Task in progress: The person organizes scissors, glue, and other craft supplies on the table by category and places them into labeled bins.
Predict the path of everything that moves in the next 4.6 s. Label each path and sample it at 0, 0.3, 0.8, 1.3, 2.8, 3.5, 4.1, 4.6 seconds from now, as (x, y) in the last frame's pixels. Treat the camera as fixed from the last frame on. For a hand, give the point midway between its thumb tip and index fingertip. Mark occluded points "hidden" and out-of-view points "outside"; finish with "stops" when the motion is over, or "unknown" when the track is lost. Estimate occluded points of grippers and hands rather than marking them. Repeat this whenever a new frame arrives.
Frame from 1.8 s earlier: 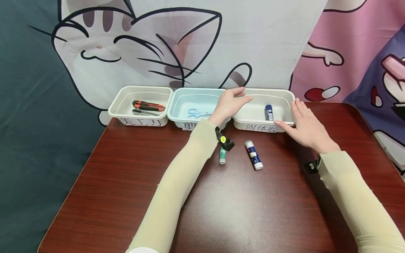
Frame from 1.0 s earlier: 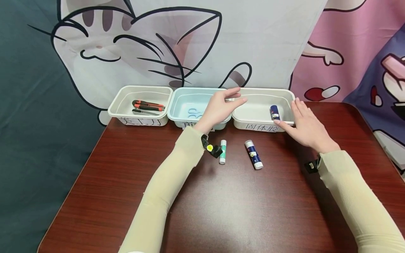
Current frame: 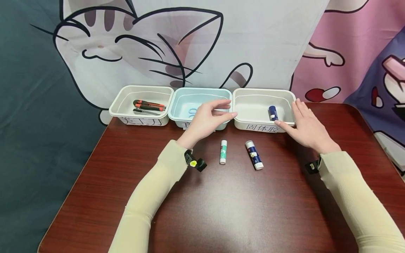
small green and white glue stick: (223, 152) (223, 152) (223, 152) (223, 152) (221, 149) (224, 145) stops
left hand: (233, 107) (230, 115) (226, 132) (224, 143) (225, 144) (227, 140) stops

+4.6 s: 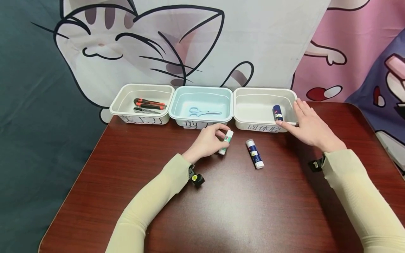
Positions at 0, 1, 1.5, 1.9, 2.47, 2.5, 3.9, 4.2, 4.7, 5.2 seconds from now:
small green and white glue stick: (226, 142) (239, 124) (248, 112) (255, 104) (263, 95) (263, 95) (265, 114) stops
left hand: (229, 137) (241, 116) (250, 106) (257, 98) (263, 87) (263, 87) (267, 89) (269, 89) (275, 93) (274, 106)

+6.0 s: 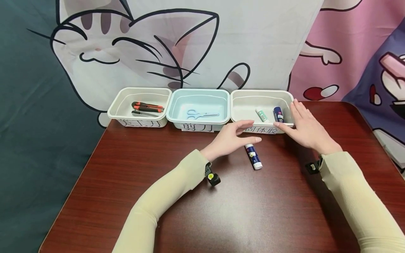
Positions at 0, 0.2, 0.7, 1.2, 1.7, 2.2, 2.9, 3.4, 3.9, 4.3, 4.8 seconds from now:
large navy glue stick with white ends: (253, 155) (253, 155) (253, 155) (253, 155) (254, 154) (257, 153) (259, 153) (259, 153) (256, 150) (249, 139) (240, 113)
left hand: (257, 130) (255, 133) (254, 146) (253, 152) (256, 152) (259, 151) (259, 151) (260, 151) (256, 148) (248, 136) (238, 110)

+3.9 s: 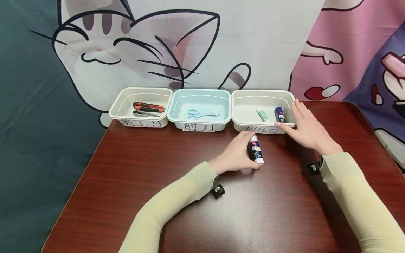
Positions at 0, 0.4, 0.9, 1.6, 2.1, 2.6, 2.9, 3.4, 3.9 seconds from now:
large navy glue stick with white ends: (257, 150) (250, 139) (241, 114) (235, 105) (240, 102) (248, 93) (250, 96) (246, 117) (246, 117)
left hand: (257, 148) (249, 136) (239, 111) (235, 102) (239, 99) (248, 90) (250, 92) (250, 94) (245, 88)

